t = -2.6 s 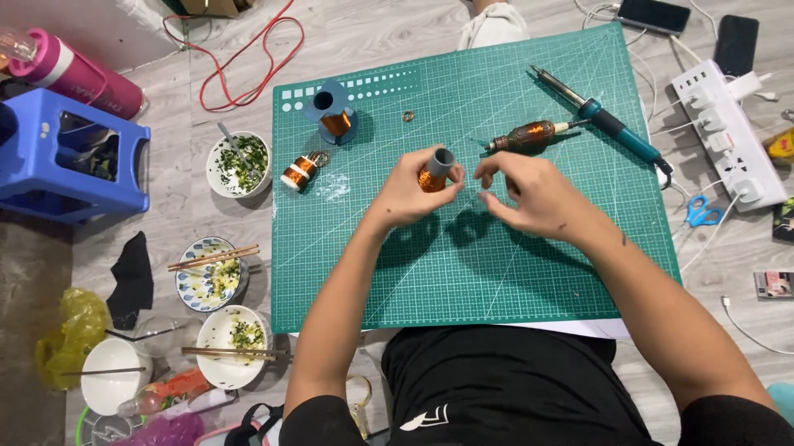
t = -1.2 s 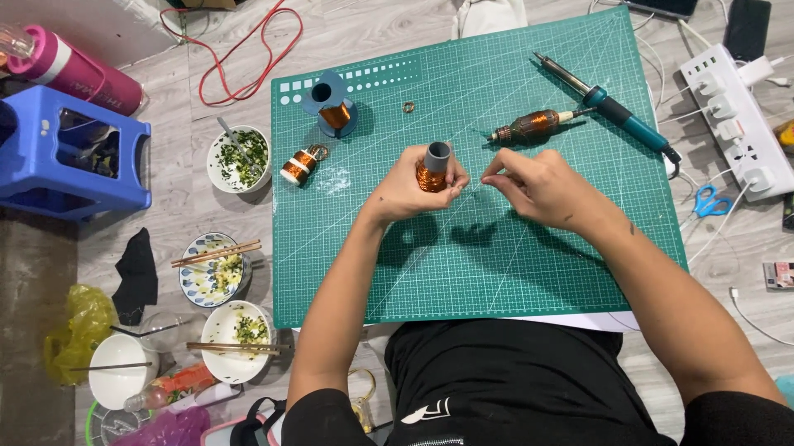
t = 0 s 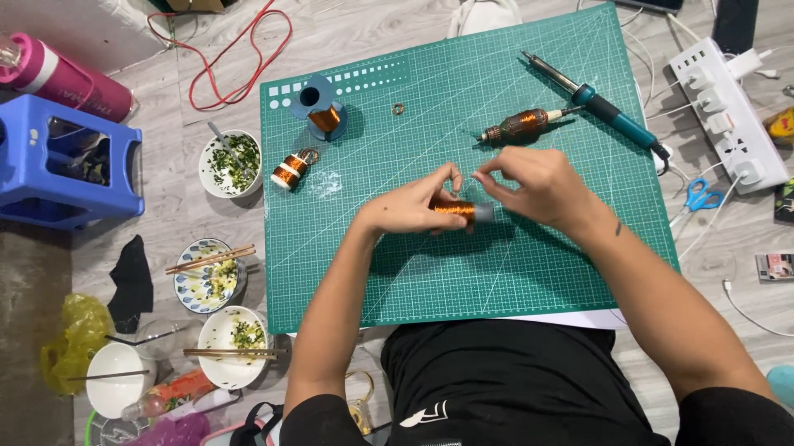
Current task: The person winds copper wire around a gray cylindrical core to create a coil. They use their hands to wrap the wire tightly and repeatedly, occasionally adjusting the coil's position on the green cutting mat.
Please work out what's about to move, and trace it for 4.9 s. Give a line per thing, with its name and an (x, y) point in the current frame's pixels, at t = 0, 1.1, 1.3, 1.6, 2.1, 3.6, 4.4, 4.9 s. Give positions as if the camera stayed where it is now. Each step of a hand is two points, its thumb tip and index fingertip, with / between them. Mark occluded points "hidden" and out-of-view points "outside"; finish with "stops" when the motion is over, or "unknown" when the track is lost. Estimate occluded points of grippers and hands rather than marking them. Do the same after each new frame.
gray tube wound with copper wire: (457, 212) (460, 218) (454, 187) (454, 165) (462, 224) (442, 153) (454, 186) (447, 180)
left hand: (466, 221)/(463, 192) (467, 223)/(460, 205) (465, 197)/(453, 175) (457, 169)/(448, 155) (466, 227)/(464, 205) (449, 161)/(439, 145) (468, 200)/(462, 172) (459, 196)/(456, 177)
right hand: (483, 174)/(484, 173) (476, 194)/(479, 197) (474, 193)/(477, 194) (473, 188)/(465, 184) (475, 197)/(475, 197) (471, 179)/(466, 175) (469, 187)/(474, 188) (473, 206)/(473, 208)

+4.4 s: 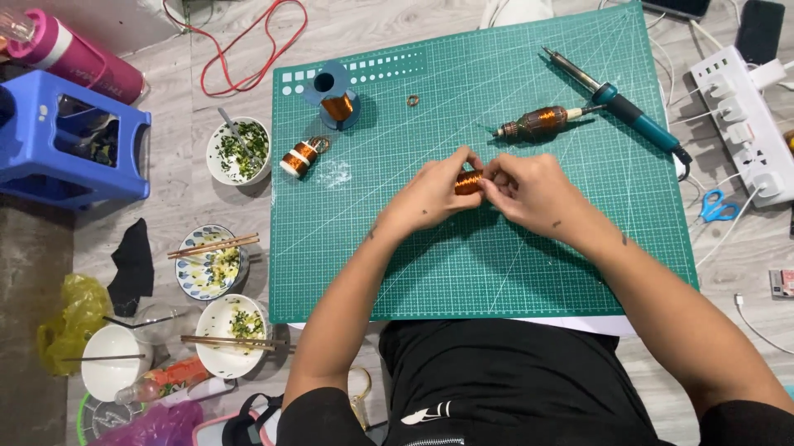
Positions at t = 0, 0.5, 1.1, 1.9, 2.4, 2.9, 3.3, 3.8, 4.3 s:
gray tube wound with copper wire: (469, 182) (463, 176) (443, 126) (398, 109) (456, 144) (476, 199) (462, 156) (458, 192) (454, 159)
left hand: (483, 197)/(477, 169) (475, 192)/(472, 173) (453, 132)/(458, 138) (398, 108)/(422, 110) (480, 156)/(466, 136) (483, 201)/(483, 187) (474, 166)/(468, 136) (473, 197)/(465, 190) (466, 168)/(467, 163)
right hand: (485, 184)/(490, 185) (490, 202)/(489, 205) (547, 296)/(531, 307) (651, 198)/(636, 189) (482, 171)/(475, 160) (501, 171)/(501, 172) (490, 167)/(494, 168) (488, 168)/(486, 168) (480, 167)/(477, 165)

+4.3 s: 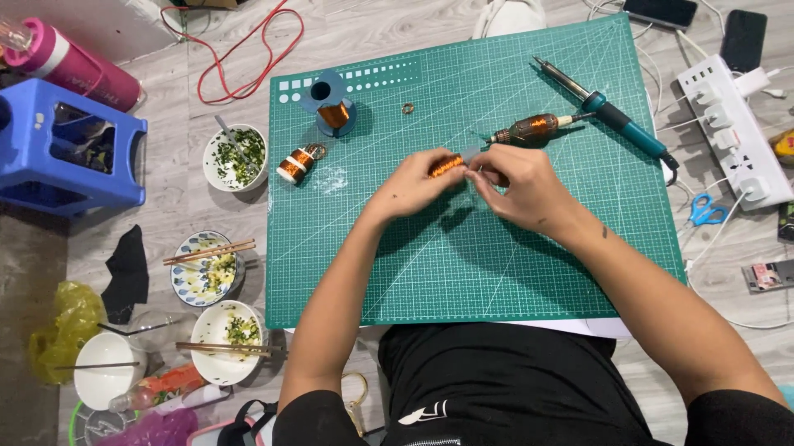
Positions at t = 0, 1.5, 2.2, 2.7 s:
gray tube wound with copper wire: (449, 165) (442, 152) (439, 149) (448, 158)
left hand: (460, 173)/(461, 169) (467, 164)/(463, 151) (464, 160)/(460, 147) (475, 175)/(471, 159)
right hand: (474, 171)/(471, 170) (486, 162)/(485, 162) (492, 157)/(490, 158) (484, 171)/(484, 163)

